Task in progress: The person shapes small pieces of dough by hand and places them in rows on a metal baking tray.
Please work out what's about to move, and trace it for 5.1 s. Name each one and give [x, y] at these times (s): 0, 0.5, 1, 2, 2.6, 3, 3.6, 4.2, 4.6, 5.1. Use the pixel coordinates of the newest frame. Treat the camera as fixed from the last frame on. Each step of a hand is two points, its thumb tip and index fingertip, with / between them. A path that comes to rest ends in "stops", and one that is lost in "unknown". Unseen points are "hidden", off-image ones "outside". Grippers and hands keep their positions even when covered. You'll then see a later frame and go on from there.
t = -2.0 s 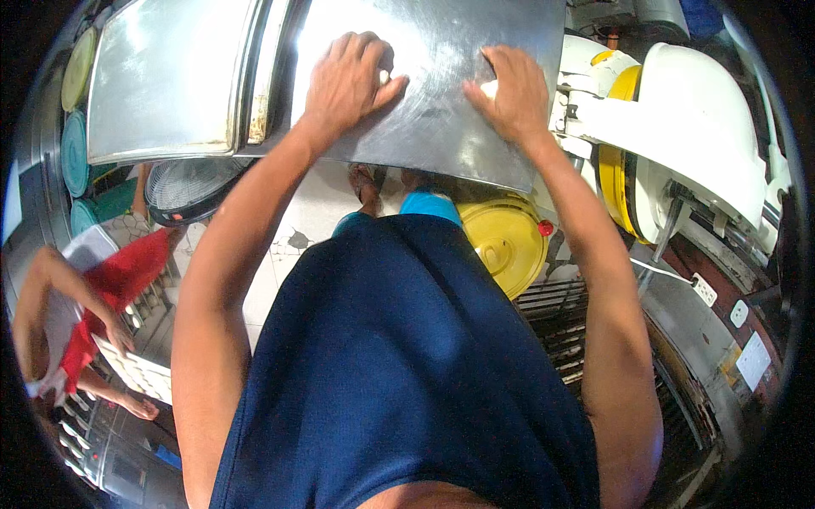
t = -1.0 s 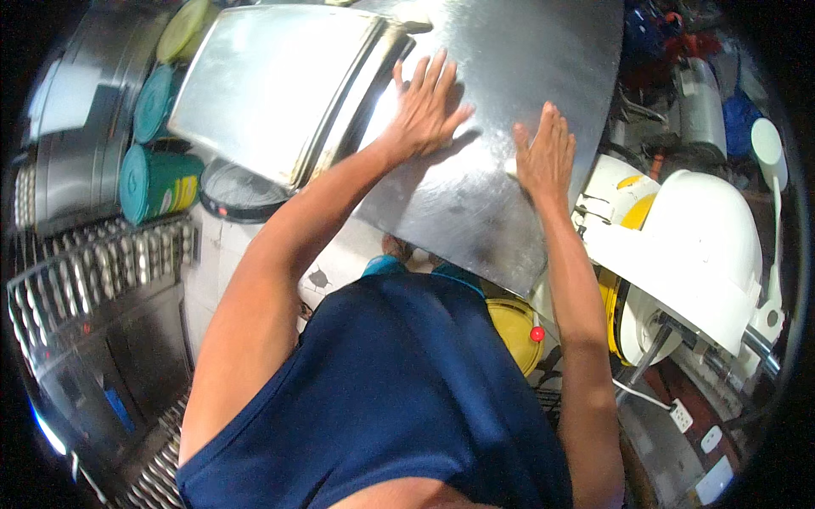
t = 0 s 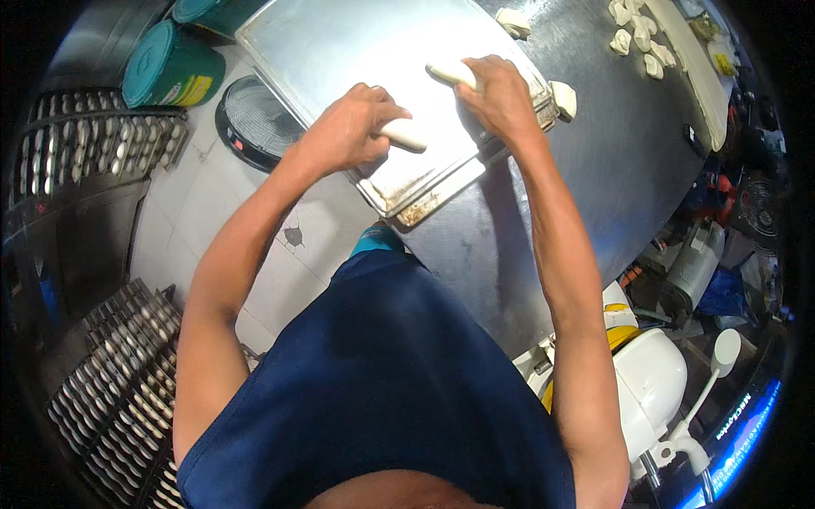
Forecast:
small white dough piece: [513, 22] [513, 20] [553, 176] [514, 201] [508, 216] [505, 216] [492, 225] [486, 220] stops
small white dough piece: [563, 99] [551, 93] [557, 290] [567, 263] [563, 297] [559, 280] [552, 287] [552, 286] [555, 284] [556, 278]
left hand: [377, 139]/[402, 113] [511, 42]/[513, 13] [523, 167]/[546, 161] [535, 215]/[540, 167] [524, 228]/[546, 201] [522, 238]/[535, 211] [508, 247]/[531, 219] [514, 240]/[525, 212] [518, 221]/[515, 199] [522, 227]/[510, 207]
right hand: [459, 88]/[468, 61] [550, 100]/[561, 98] [549, 298]/[572, 284] [545, 232]/[583, 221] [557, 255]/[582, 247] [545, 244]/[567, 232] [541, 260]/[562, 248] [550, 262]/[566, 253] [552, 250]/[559, 258] [549, 252]/[555, 265]

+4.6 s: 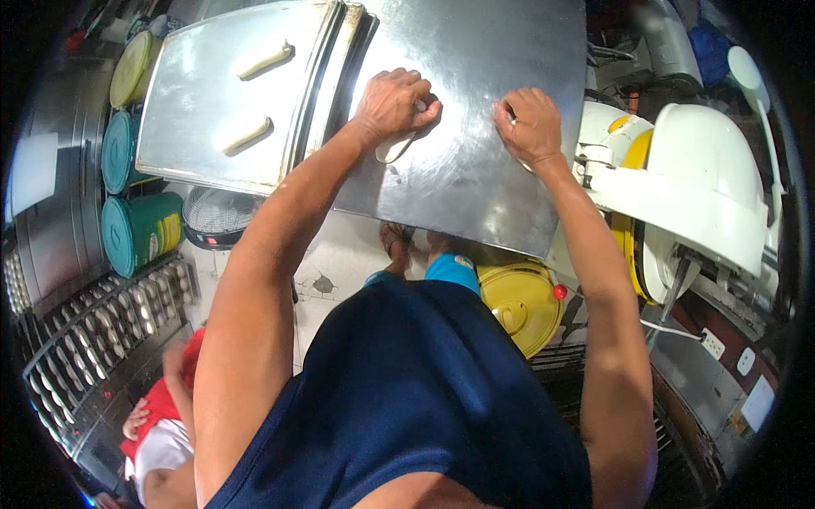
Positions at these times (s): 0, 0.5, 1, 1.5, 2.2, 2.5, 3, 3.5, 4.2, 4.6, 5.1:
small white dough piece: [264, 59] [264, 59] [264, 59] [264, 59] [264, 59] [264, 59] [264, 59] [264, 59] [264, 59] [264, 59] [283, 62]
small white dough piece: [396, 140] [401, 139] [399, 142] [419, 129] [418, 129] [413, 143] [412, 170] [417, 132] [415, 147] [196, 132] [197, 133]
small white dough piece: [521, 140] [517, 134] [518, 136] [520, 149] [519, 149] [524, 163] [514, 192] [526, 157] [531, 161] [315, 41] [208, 65]
left hand: [437, 115]/[418, 99] [442, 116]/[421, 109] [439, 120]/[418, 111] [438, 133]/[416, 120] [437, 130]/[418, 123] [434, 150]/[411, 135] [434, 196]/[414, 147] [449, 131]/[417, 90] [410, 164]/[414, 138] [214, 143]/[210, 112] [208, 146]/[206, 118]
right hand: [493, 113]/[510, 116] [491, 117]/[513, 126] [495, 129]/[516, 137] [496, 140]/[519, 143] [497, 139]/[517, 143] [499, 154]/[519, 152] [493, 204]/[518, 169] [484, 151]/[509, 115] [540, 181]/[534, 148] [333, 48]/[330, 30] [262, 66]/[253, 36]

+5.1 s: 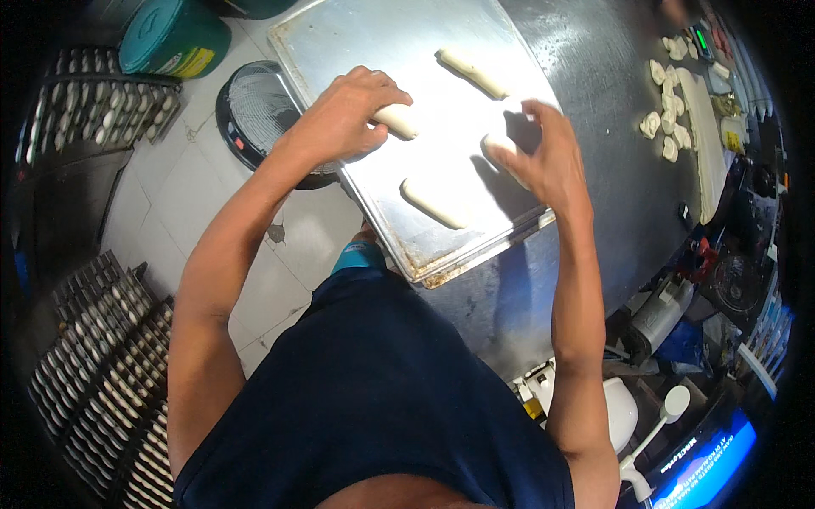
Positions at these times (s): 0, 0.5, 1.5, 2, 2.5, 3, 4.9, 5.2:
small white dough piece: [507, 155] [521, 151] [532, 160] stops
small white dough piece: [649, 125] [649, 125] [649, 125] [649, 125] [649, 125] [650, 114] [519, 295] [511, 291]
small white dough piece: [670, 149] [670, 149] [670, 149] [670, 149] [670, 149] [666, 150] [541, 353] [525, 362]
left hand: [376, 126]/[403, 100] [407, 93]/[429, 57] [467, 64]/[476, 46] [474, 59]/[473, 48] [611, 156]/[615, 131] [642, 128]/[633, 110] [512, 294]/[516, 265] [527, 297]/[549, 278]
right hand: [498, 141]/[521, 105] [525, 131]/[535, 116] [548, 160]/[546, 163] [467, 371]/[464, 374] [594, 235]/[605, 231] [657, 143]/[673, 149] [535, 342]/[556, 334] [540, 308]/[562, 302]

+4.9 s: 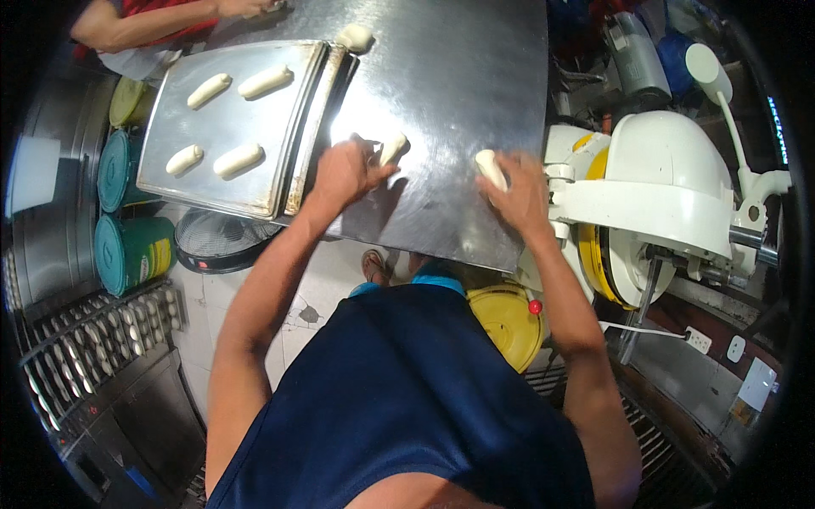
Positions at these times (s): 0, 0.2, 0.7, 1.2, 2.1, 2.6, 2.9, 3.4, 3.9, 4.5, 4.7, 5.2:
small white dough piece: [392, 149] [390, 156] [386, 163] [381, 182] [378, 182] [379, 183] [390, 162] [392, 172] [391, 183] [384, 177] [399, 166] [384, 149]
small white dough piece: [490, 169] [488, 193] [485, 192] [488, 195] [480, 184] [478, 185] [479, 184] [484, 196] [481, 206] [483, 197] [478, 183] [466, 168]
left hand: [394, 157]/[379, 138] [426, 147]/[423, 115] [427, 155]/[424, 122] [425, 159]/[419, 132] [417, 150]/[407, 139] [412, 149]/[399, 145] [412, 170]/[393, 161] [412, 180]/[394, 160] [411, 191]/[394, 170] [414, 188]/[393, 175] [418, 168]/[401, 157] [426, 134]/[403, 94]
right hand: [486, 170]/[500, 144] [447, 141]/[460, 115] [447, 157]/[457, 125] [470, 163]/[474, 155] [457, 159]/[474, 159] [458, 155]/[475, 158] [461, 183]/[480, 185] [464, 187]/[485, 185] [463, 201]/[482, 191] [466, 194]/[484, 193] [458, 183]/[477, 177] [452, 151]/[477, 112]

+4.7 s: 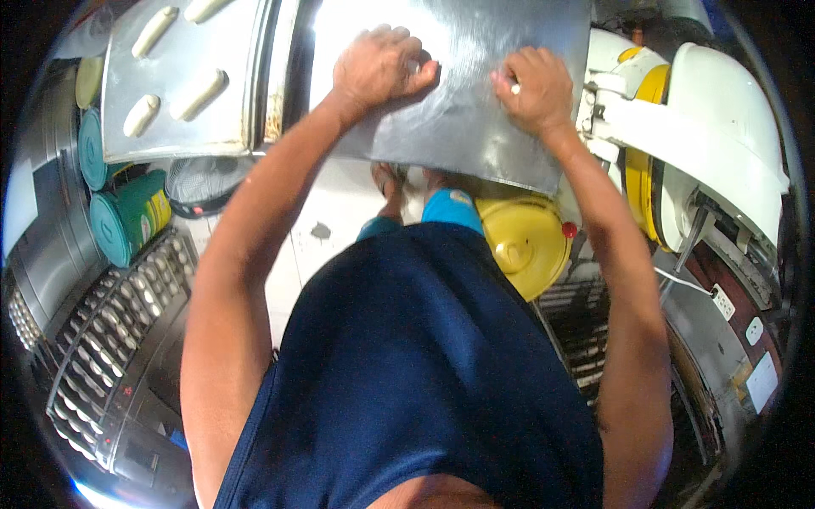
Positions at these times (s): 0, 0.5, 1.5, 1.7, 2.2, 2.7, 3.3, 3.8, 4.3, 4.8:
small white dough piece: [410, 67] [389, 47] [384, 96] [384, 96] [384, 96] [384, 96] [384, 96] [384, 96] [384, 96] [160, 101]
small white dough piece: [517, 89] [501, 70] [524, 101] [524, 101] [524, 101] [524, 101] [524, 101] [524, 101] [524, 101] outside
left hand: [436, 69]/[412, 57] [444, 29]/outside [234, 95]/[216, 76] [201, 109]/[167, 87] [171, 112]/[155, 96] [164, 41]/[156, 31] [159, 42]/[137, 44] [162, 43]/[137, 50] [359, 114]/[366, 55] [161, 121]/[157, 92]
right hand: [487, 88]/[509, 82] [478, 49]/[507, 7] outside [220, 5]/outside [181, 28]/[165, 25] [163, 30]/[157, 30] outside [473, 31]/[491, 47] [583, 103]/[575, 57] [374, 15]/outside

